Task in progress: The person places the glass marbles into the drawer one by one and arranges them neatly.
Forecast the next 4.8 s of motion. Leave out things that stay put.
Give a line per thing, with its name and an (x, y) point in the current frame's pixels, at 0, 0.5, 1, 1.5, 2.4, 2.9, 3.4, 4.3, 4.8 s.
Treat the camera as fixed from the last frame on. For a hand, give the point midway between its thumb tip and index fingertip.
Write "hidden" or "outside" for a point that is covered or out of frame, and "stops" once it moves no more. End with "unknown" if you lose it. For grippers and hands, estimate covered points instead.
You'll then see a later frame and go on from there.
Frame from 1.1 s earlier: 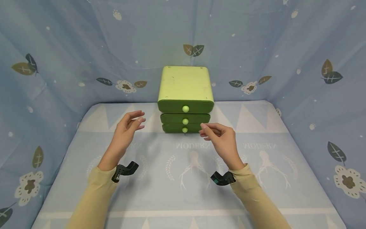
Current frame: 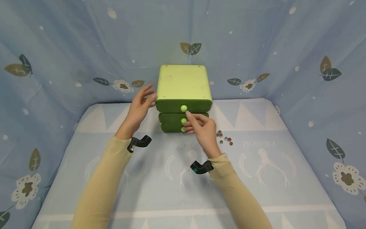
green plastic drawer: (184, 106) (184, 106) (183, 107) (184, 107) (184, 110) (183, 111) (183, 111) (183, 114) (184, 115)
left hand: (152, 90) (158, 85) stops
right hand: (185, 115) (180, 111) (179, 110) (179, 110) (179, 114) (178, 115) (178, 116) (178, 120) (179, 123)

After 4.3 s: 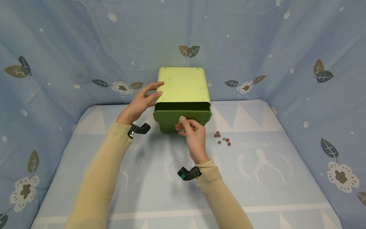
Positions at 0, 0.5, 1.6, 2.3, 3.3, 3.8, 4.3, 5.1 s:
green plastic drawer: (182, 114) (183, 116) (184, 121) (184, 124) (184, 128) stops
right hand: (178, 120) (178, 124) (178, 137) (180, 144) (179, 152) (179, 153) (179, 156) (193, 162)

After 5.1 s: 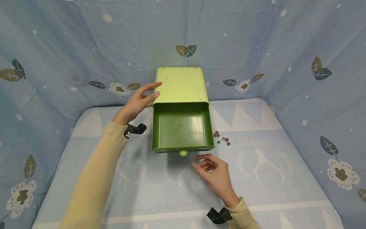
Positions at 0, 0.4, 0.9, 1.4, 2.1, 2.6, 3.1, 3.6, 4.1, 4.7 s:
blue-gray glass marble: (218, 142) (218, 142) (218, 142) (218, 142) (218, 142) (218, 142) (217, 142) (217, 140) (217, 138) (219, 135)
right hand: (192, 162) (203, 157) (214, 147) (218, 143) (217, 142) (216, 142) (217, 143) (216, 141) (216, 138) (218, 136)

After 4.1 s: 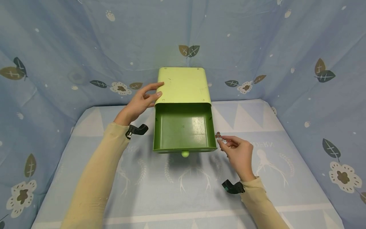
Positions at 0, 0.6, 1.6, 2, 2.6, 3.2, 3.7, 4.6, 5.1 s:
blue-gray glass marble: (220, 139) (224, 137) (220, 131) (217, 126) (210, 114) (203, 104) (195, 102) (182, 103) (177, 109)
right hand: (218, 139) (221, 137) (217, 132) (214, 126) (207, 114) (199, 105) (192, 104) (180, 105) (174, 111)

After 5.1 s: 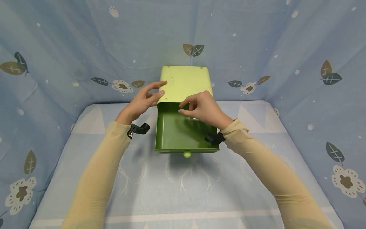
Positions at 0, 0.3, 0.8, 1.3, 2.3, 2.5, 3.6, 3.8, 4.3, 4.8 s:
blue-gray glass marble: (180, 109) (178, 111) (177, 115) (175, 118) (173, 124) (173, 124) hidden hidden hidden hidden
right hand: (178, 111) (176, 113) (174, 117) (172, 120) (173, 120) (174, 119) (183, 105) (188, 104) (203, 111) (221, 113)

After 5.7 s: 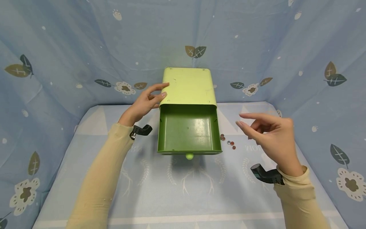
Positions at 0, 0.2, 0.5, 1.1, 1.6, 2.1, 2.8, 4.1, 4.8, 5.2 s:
right hand: (240, 122) (241, 124) (242, 125) (242, 130) (241, 135) (239, 141) (234, 147) stops

